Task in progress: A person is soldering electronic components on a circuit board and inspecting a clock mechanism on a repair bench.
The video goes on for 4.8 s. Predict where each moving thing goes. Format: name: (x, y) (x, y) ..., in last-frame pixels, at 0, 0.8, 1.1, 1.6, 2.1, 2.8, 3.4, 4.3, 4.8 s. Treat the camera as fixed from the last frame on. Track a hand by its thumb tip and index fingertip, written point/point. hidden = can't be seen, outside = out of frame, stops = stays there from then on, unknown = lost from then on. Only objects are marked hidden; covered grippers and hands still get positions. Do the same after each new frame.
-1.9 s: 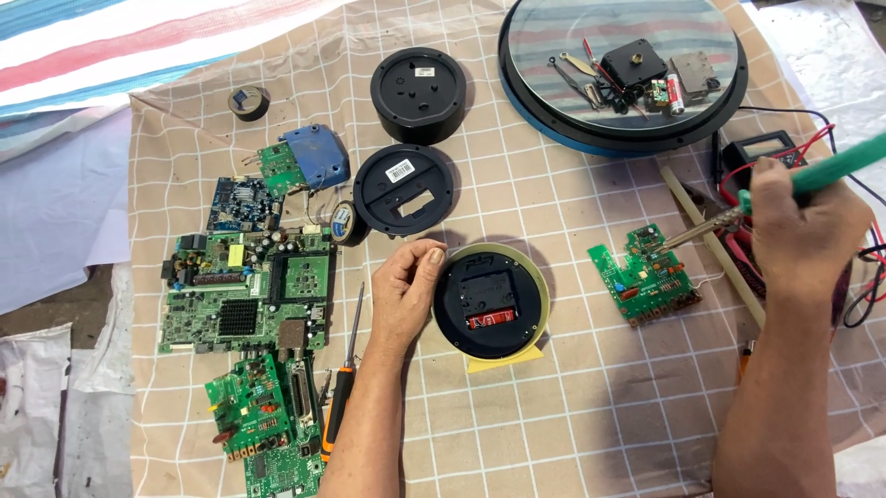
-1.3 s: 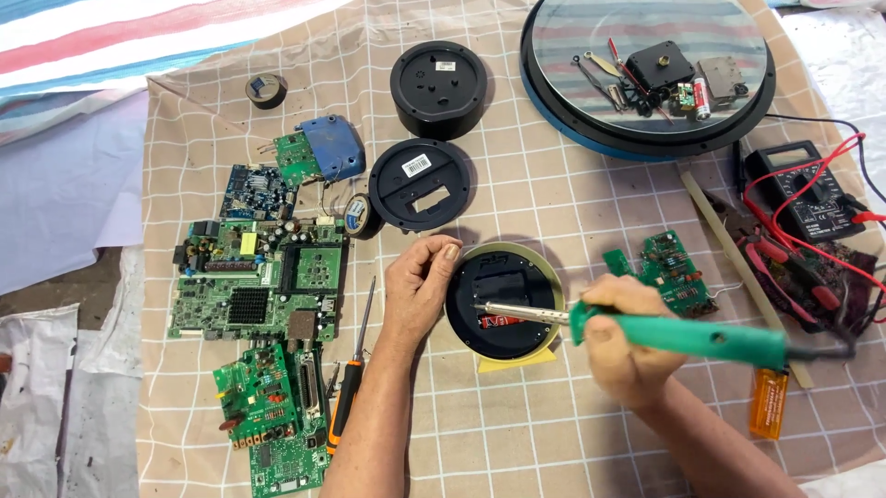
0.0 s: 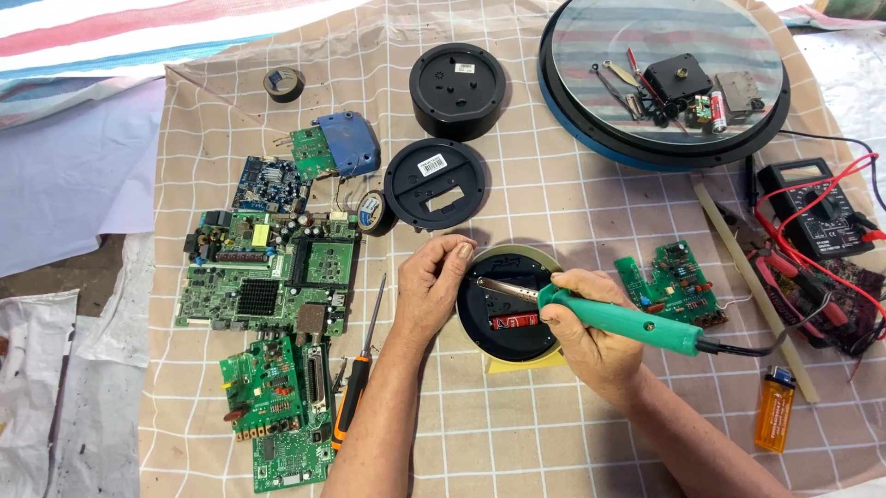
green soldering iron: (598, 315) outside (837, 218) (815, 218) (879, 268) (677, 310) (663, 320) (693, 298) (742, 286)
right hand: (548, 303)/(560, 278) (859, 197)/(838, 252) (803, 195)/(786, 238) (784, 191)/(768, 236) (852, 235)/(811, 254) (638, 290)/(630, 289) (611, 293)/(611, 293) (646, 277)/(641, 284) (699, 258)/(687, 266)

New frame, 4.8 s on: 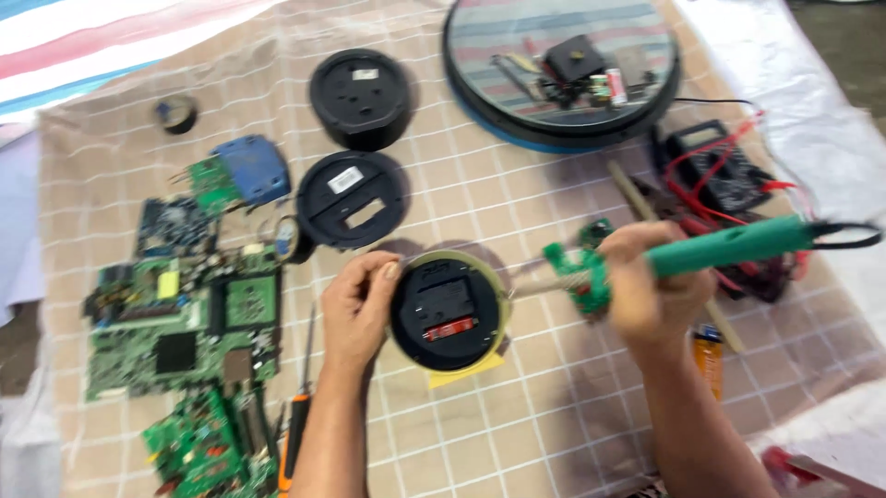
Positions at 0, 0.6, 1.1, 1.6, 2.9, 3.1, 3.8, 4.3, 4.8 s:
green soldering iron: (662, 260) (768, 181) (770, 182) (748, 184) (754, 187) (754, 187) (768, 249) (598, 283) (613, 283)
right hand: (620, 239)/(610, 248) (736, 164)/(717, 201) (734, 168)/(729, 219) (710, 171)/(719, 226) (716, 173)/(727, 219) (719, 172)/(728, 217) (702, 259)/(746, 224) (552, 269)/(557, 259) (575, 262)/(573, 266)

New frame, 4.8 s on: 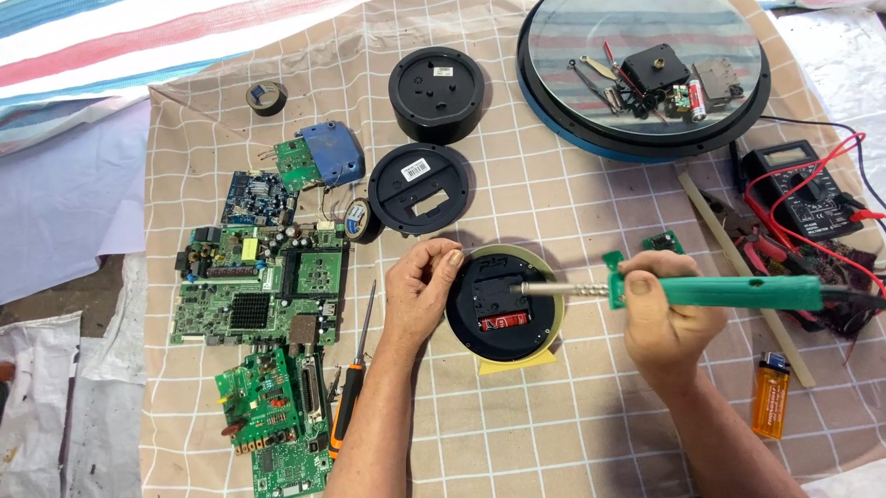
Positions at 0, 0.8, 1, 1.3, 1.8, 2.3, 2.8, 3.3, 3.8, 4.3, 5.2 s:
green soldering iron: (671, 290) (654, 308) (649, 312) (720, 287) (684, 273) (676, 269) (671, 265) (670, 264) outside (861, 201) (855, 202)
right hand: (633, 266)/(630, 270) (609, 288)/(608, 285) (602, 288)/(605, 290) (670, 256)/(670, 274) (642, 250)/(637, 264) (635, 247)/(630, 259) (630, 243)/(621, 256) (623, 245)/(619, 256) outside/(866, 224) (836, 178)/(814, 173) (824, 176)/(804, 224)

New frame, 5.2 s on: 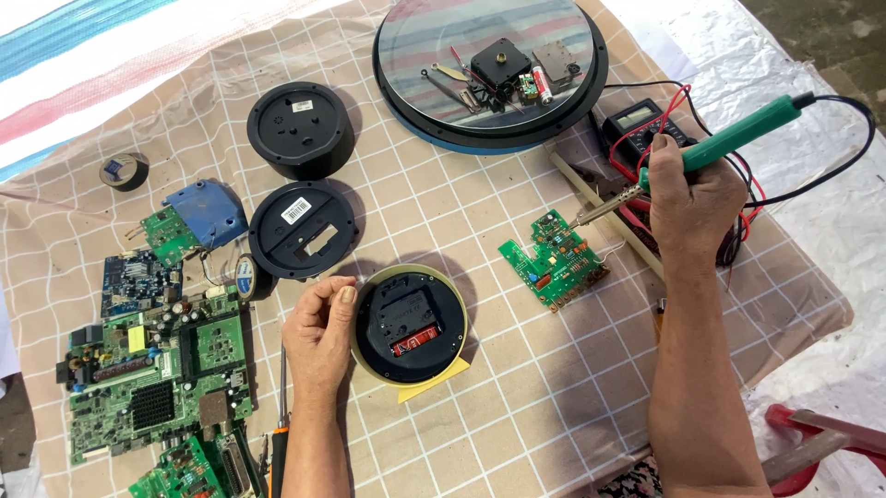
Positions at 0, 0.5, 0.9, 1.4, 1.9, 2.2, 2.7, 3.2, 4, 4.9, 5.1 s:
green soldering iron: (692, 158) (692, 158) (692, 159) (692, 158) (692, 156) (694, 158) (697, 158) (699, 159) (694, 159) (530, 338) (519, 335)
right hand: (662, 140)/(660, 186) (662, 141)/(665, 187) (664, 141)/(668, 190) (662, 139)/(670, 190) (663, 139)/(672, 191) (665, 140)/(671, 189) (669, 142)/(680, 192) (668, 141)/(675, 191) (668, 139)/(679, 188) (492, 336)/(493, 308) (481, 332)/(483, 306)

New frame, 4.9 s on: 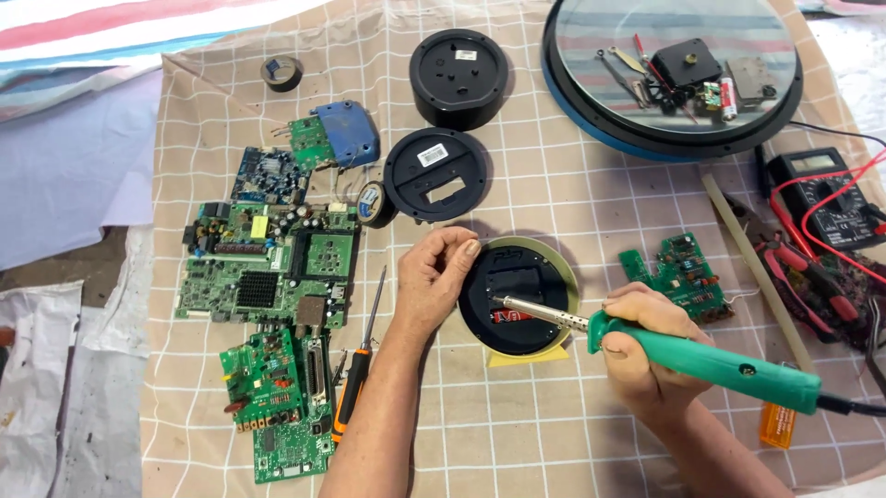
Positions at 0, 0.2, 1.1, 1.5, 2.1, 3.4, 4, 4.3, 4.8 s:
green soldering iron: (658, 349) (643, 343) (618, 348) (610, 355) (611, 351) (610, 346) (752, 312) outside (882, 215)
right hand: (616, 334)/(621, 307) (600, 326)/(608, 302) (569, 335)/(584, 306) (563, 338)/(576, 313) (563, 335)/(577, 310) (564, 327)/(577, 305) (662, 283)/(679, 265) outside (851, 185)/(835, 241)

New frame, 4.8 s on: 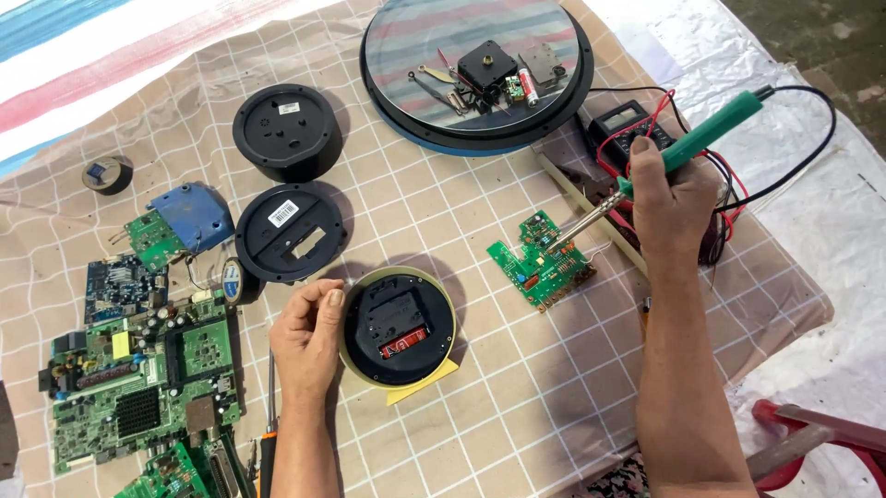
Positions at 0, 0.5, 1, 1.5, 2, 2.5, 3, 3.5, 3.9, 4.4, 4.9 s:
green soldering iron: (669, 159) (662, 162) (662, 164) (657, 166) (662, 163) (662, 163) (665, 204) (553, 257) (549, 252) (546, 253) (539, 252)
right hand: (640, 141)/(646, 191) (628, 142)/(631, 183) (632, 148)/(631, 188) (628, 149)/(643, 126) (632, 146)/(648, 200) (629, 148)/(645, 197) (597, 193)/(633, 188) (517, 244)/(515, 259) (512, 242)/(510, 256) (509, 242)/(507, 257) (506, 243)/(502, 256)

